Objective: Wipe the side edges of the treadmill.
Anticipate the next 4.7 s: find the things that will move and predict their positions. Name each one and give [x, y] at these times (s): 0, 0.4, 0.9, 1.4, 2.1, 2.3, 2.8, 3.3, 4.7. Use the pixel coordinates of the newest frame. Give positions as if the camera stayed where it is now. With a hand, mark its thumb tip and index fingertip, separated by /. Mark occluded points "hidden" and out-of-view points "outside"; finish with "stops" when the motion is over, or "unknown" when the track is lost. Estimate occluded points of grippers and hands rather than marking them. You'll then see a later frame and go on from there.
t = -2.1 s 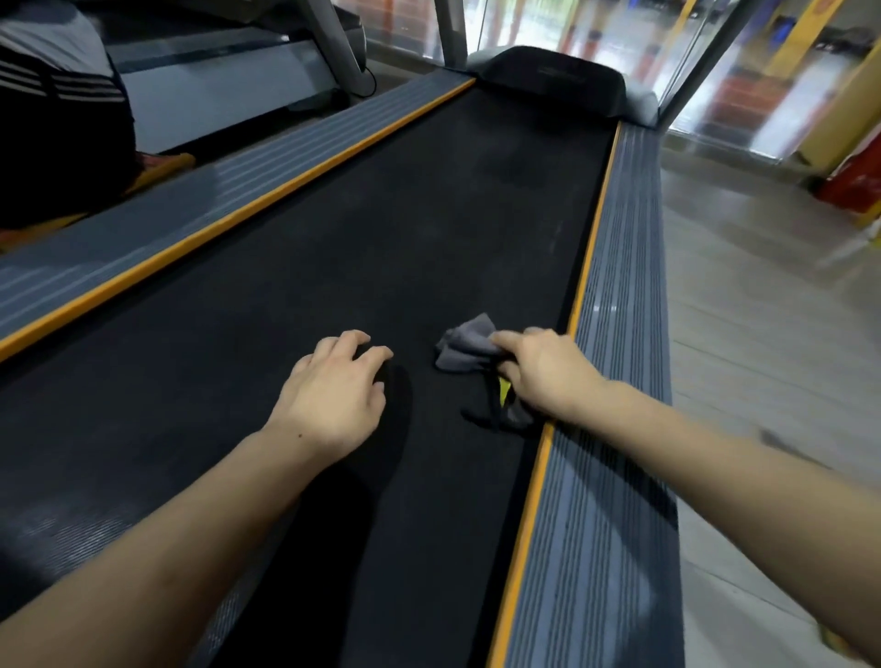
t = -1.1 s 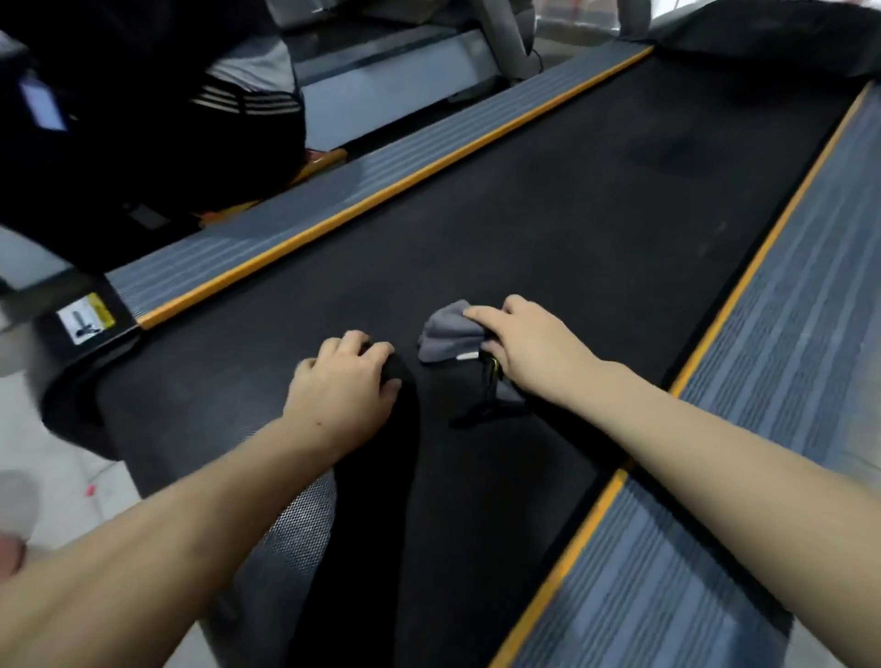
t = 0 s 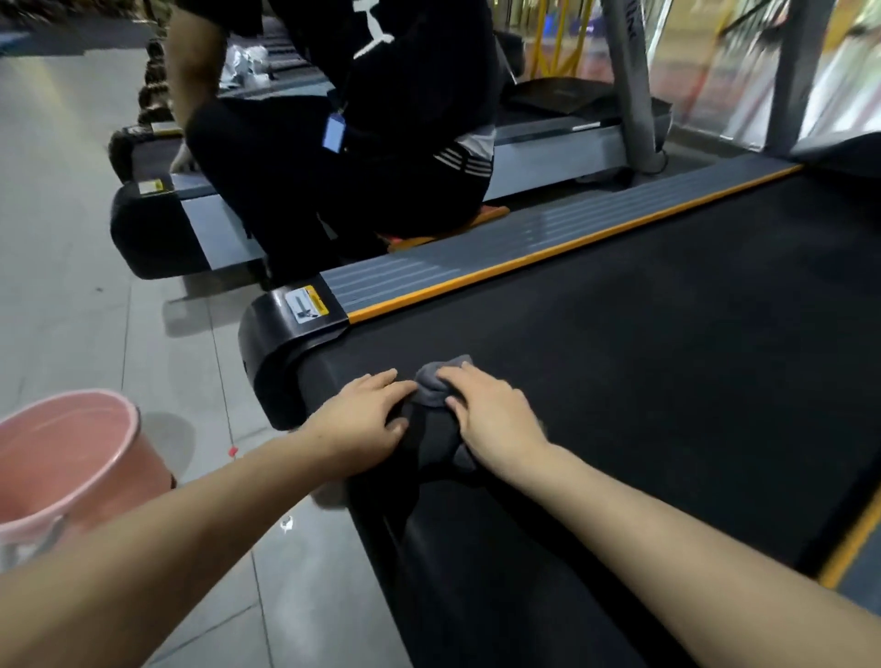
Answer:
grey cleaning cloth with yellow underside: [443, 399] [472, 326] [485, 302] [453, 312] [412, 333] [387, 349] [421, 356] [437, 384] [521, 458]
left hand: [404, 416]/[415, 375] [350, 420]/[363, 378] [368, 402]/[364, 356] [347, 412]/[349, 358] [304, 397]/[320, 362] [316, 406]/[330, 369] [332, 411]/[343, 373] [337, 415]/[351, 380] [440, 457]/[456, 430]
right hand: [452, 400]/[439, 372] [480, 318]/[472, 306] [491, 297]/[486, 287] [462, 301]/[452, 289] [415, 325]/[407, 308] [398, 348]/[381, 330] [436, 349]/[421, 335] [456, 377]/[438, 360] [533, 460]/[526, 432]

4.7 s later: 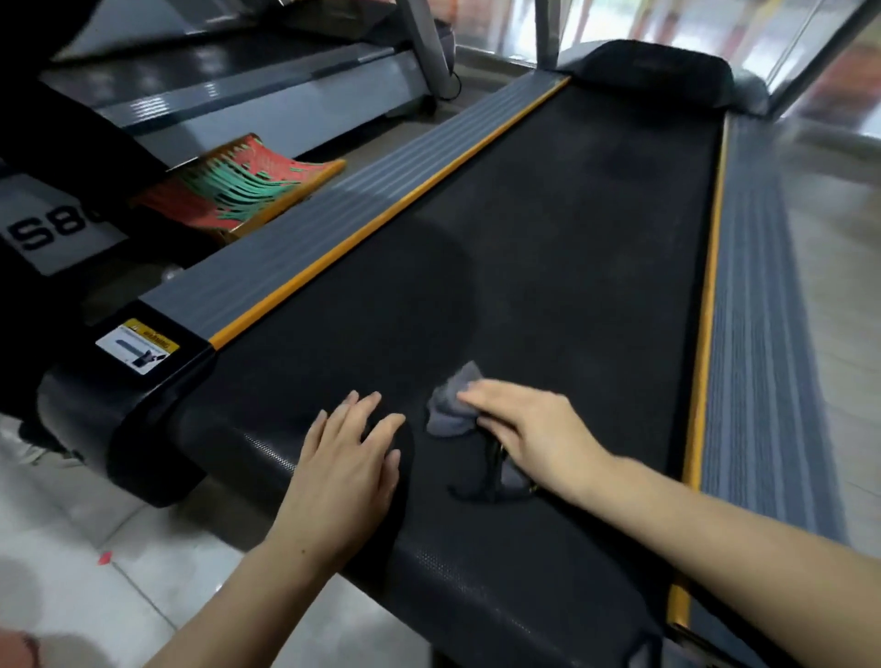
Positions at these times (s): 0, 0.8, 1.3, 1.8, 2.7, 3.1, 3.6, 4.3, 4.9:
grey cleaning cloth with yellow underside: [468, 420] [540, 435] [577, 472] [561, 493] [495, 502] [509, 642] [486, 610] [419, 590] [314, 499]
left hand: [391, 454]/[394, 420] [437, 462]/[448, 433] [464, 473]/[480, 447] [451, 471]/[464, 445] [399, 492]/[402, 457] [355, 524]/[349, 478] [346, 529]/[327, 465] [273, 557]/[259, 487] [171, 534]/[167, 490]
right hand: [480, 417]/[464, 394] [564, 431]/[547, 414] [621, 463]/[583, 436] [618, 510]/[581, 477] [524, 481]/[490, 464] [533, 630]/[500, 623] [510, 593]/[474, 588] [429, 580]/[394, 575] [323, 491]/[297, 477]

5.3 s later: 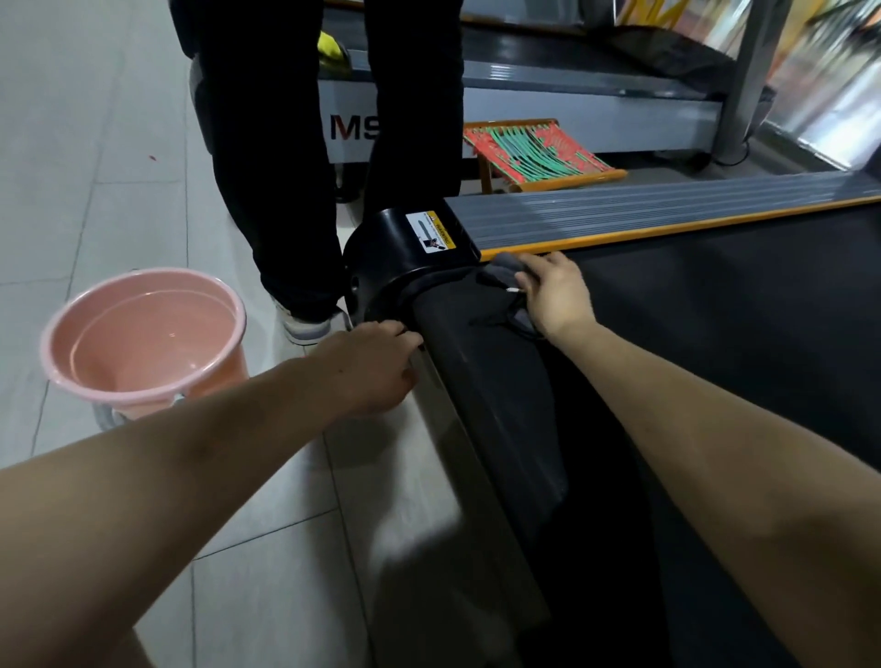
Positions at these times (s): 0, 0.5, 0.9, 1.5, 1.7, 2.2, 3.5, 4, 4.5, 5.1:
grey cleaning cloth with yellow underside: [512, 287] [488, 352] [450, 361] [510, 499] [482, 460] [588, 613] outside outside outside outside
left hand: [414, 369]/[420, 337] [405, 380]/[405, 346] [390, 378]/[386, 362] [391, 369]/[385, 360] [411, 365]/[410, 348] [474, 373]/[447, 367] [772, 450]/[763, 414] outside outside outside
right hand: [523, 273]/[518, 258] [502, 352]/[490, 332] [457, 352]/[443, 343] [508, 490]/[490, 487] [477, 443]/[464, 436] [590, 626]/[562, 617] outside outside outside outside

